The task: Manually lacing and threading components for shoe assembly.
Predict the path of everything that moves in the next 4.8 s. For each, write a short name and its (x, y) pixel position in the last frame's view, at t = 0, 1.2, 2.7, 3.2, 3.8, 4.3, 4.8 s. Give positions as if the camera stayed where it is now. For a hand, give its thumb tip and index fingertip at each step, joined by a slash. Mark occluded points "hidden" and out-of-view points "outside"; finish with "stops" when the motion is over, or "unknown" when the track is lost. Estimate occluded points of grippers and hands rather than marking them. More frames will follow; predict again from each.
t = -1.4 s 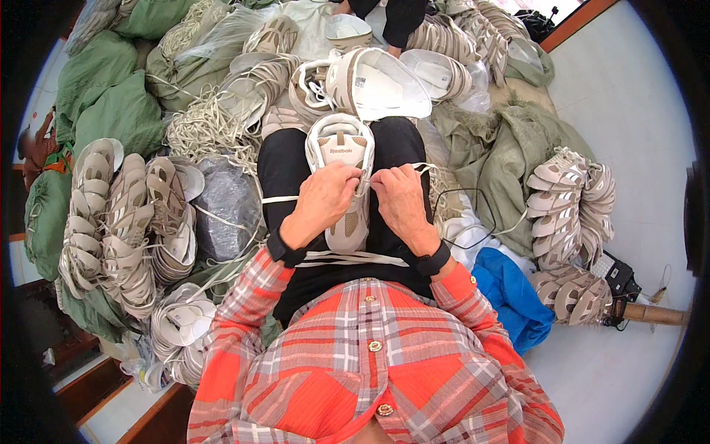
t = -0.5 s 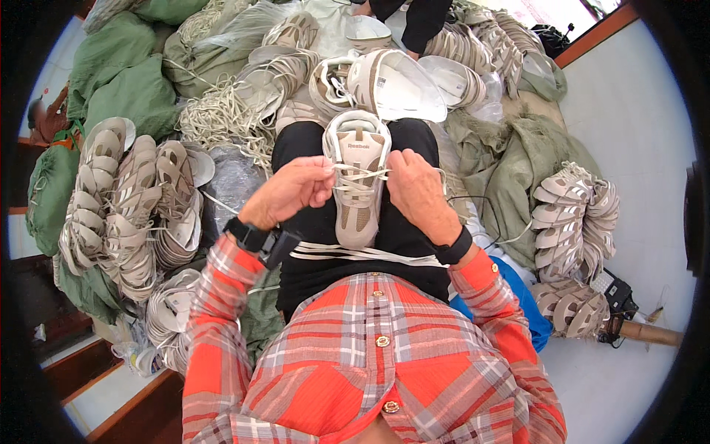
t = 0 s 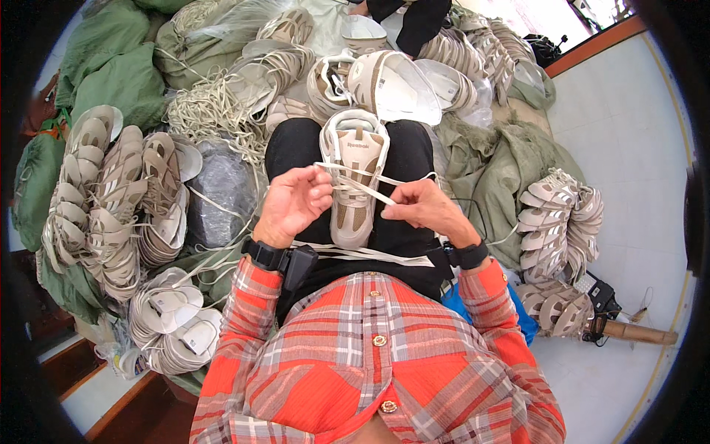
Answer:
flat cream shoelace: (355, 184) (433, 152) (365, 185) (382, 176) (369, 182) (320, 171) (254, 205)
left hand: (303, 165)/(307, 170) (372, 149)/(360, 137) (365, 152)/(367, 145) (354, 135)/(347, 141) (339, 191)/(334, 182) (169, 173)/(170, 167) (162, 207)/(165, 201)

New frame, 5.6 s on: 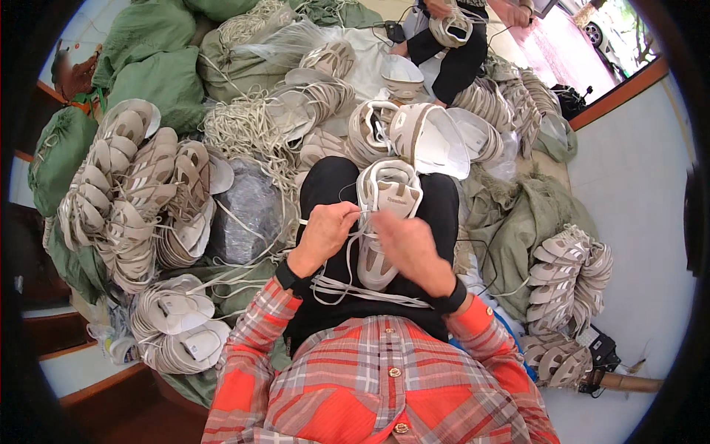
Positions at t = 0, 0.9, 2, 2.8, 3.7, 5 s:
flat cream shoelace: (359, 230) (369, 219) (405, 225) (411, 217) (353, 195) (372, 222)
left hand: (356, 213)/(357, 209) (354, 231)/(350, 232) (390, 225)/(395, 212) (398, 223)/(399, 217) (151, 147)/(153, 140) (368, 202)/(362, 210)
right hand: (371, 240)/(371, 235) (403, 205)/(406, 207) (434, 218)/(432, 216) (409, 229)/(411, 217) (417, 217)/(418, 212) (385, 204)/(383, 199)

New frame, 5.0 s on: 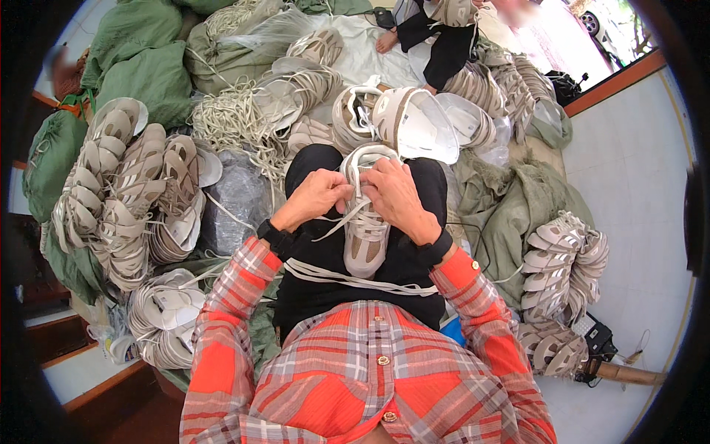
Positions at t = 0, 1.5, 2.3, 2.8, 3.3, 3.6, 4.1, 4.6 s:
flat cream shoelace: (355, 208) (366, 197) (311, 219) (269, 251) (281, 280) (355, 222) (353, 225) (360, 221)
left hand: (351, 188)/(345, 196) (326, 201)/(326, 185) (255, 239)/(254, 240) (142, 274)/(141, 272) (157, 209)/(162, 202) (346, 219)/(342, 220) (351, 225)/(340, 225) (358, 228)/(351, 228)
right hand: (369, 189)/(366, 184) (445, 185)/(445, 178) (358, 209)/(362, 222) (430, 218)/(432, 228) (330, 275)/(330, 267) (367, 237)/(370, 220) (363, 247)/(357, 223) (364, 230)/(365, 230)

